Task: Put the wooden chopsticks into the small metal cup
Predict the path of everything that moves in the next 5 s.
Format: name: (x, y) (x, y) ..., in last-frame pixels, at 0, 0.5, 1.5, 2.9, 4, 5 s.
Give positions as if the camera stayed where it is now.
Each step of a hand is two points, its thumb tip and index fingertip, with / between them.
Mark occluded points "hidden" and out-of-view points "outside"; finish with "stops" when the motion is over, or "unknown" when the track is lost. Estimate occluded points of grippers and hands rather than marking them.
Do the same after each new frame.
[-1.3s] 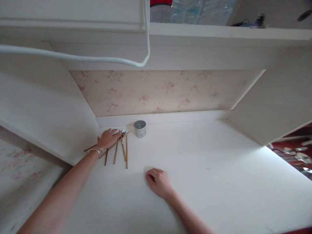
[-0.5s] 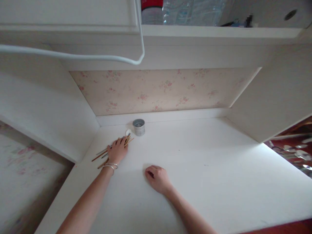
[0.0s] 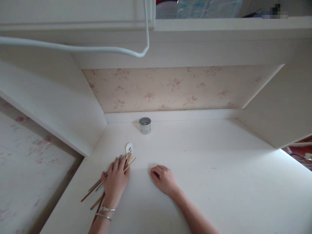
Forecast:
light wooden chopstick: (112, 185) hidden hidden (111, 176) stops
light wooden chopstick: (125, 171) (120, 188) (122, 186) (125, 176) stops
light wooden chopstick: hidden (112, 198) (114, 194) (116, 179) stops
light wooden chopstick: (123, 169) (118, 188) (120, 186) (122, 175) stops
dark brown chopstick: (101, 181) (106, 168) (102, 164) (105, 163) stops
dark brown chopstick: (101, 203) (100, 195) (97, 181) stops
metal spoon: hidden (100, 176) (106, 161) (109, 159) stops
left hand: (127, 167)/(126, 157) (128, 162)/(124, 152) (127, 160)/(128, 153) (148, 173)/(154, 172) (147, 172)/(154, 163) (146, 170)/(150, 166)
right hand: (153, 172)/(151, 175) (153, 172)/(151, 175) (152, 171)/(150, 173) (153, 173)/(152, 175) (153, 172)/(151, 174) (147, 161)/(146, 162)

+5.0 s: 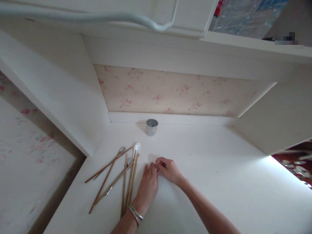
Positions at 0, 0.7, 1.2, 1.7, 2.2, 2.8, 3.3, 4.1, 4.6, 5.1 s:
small metal cup: (152, 127) (152, 127) (164, 143) (176, 166) (174, 169) stops
light wooden chopstick: (117, 179) (117, 179) (117, 179) (117, 179) (117, 179) (117, 179) (117, 179) (119, 178) (123, 173) (164, 135)
light wooden chopstick: (133, 181) (133, 181) (133, 181) (133, 181) (140, 169) (145, 182) stops
left hand: (156, 173)/(159, 168) (156, 175)/(159, 171) (154, 174)/(159, 171) (149, 175)/(153, 173) (140, 180)/(139, 179) (147, 173)/(147, 175) (158, 174)/(156, 178) (137, 172)/(136, 173) (131, 169)/(132, 170) (177, 141)/(174, 140)
right hand: (157, 163)/(155, 165) (154, 132)/(153, 128) (169, 148)/(168, 146) (184, 176)/(181, 173) (183, 181)/(177, 178) (192, 172)/(191, 165) (182, 174)/(179, 173) (181, 175)/(178, 175) (182, 175)/(178, 175) (184, 178)/(179, 177)

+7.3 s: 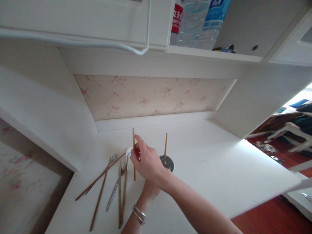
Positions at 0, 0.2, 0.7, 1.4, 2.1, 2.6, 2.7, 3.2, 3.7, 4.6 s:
small metal cup: (167, 164) (160, 167) (163, 166) (163, 166) (163, 166) (163, 166) (164, 165) (167, 167) stops
light wooden chopstick: (134, 154) (152, 149) (174, 143) (163, 152) stops
light wooden chopstick: (120, 193) (120, 193) (120, 193) (120, 193) (120, 193) (120, 193) (120, 193) (120, 193) (120, 191) (160, 144)
left hand: (165, 174)/(164, 163) (170, 176)/(165, 159) (169, 176)/(162, 159) (170, 176)/(162, 157) (170, 176)/(162, 157) (170, 177)/(162, 157) (170, 177)/(163, 157) (160, 182)/(152, 165) (124, 184)/(123, 191) (162, 146)/(161, 146)
right hand: (134, 151)/(133, 137) (155, 142)/(154, 133) (178, 135)/(176, 132) (163, 147)/(161, 146) (164, 145)/(162, 143) (167, 147)/(164, 143) (171, 154)/(168, 146) (164, 178)/(164, 159) unknown

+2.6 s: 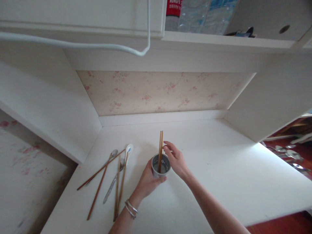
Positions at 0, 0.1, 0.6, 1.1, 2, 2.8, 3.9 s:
light wooden chopstick: (117, 187) (117, 187) (117, 187) (118, 187) (158, 144) (162, 153) (162, 153)
left hand: (167, 178)/(161, 157) (167, 178)/(161, 157) (156, 182)/(149, 164) (121, 181)/(119, 187) (159, 146)/(159, 146) (161, 154)/(160, 152) (173, 179)/(163, 159)
right hand: (166, 147)/(163, 143) (169, 154)/(168, 146) (160, 179)/(162, 159) unknown

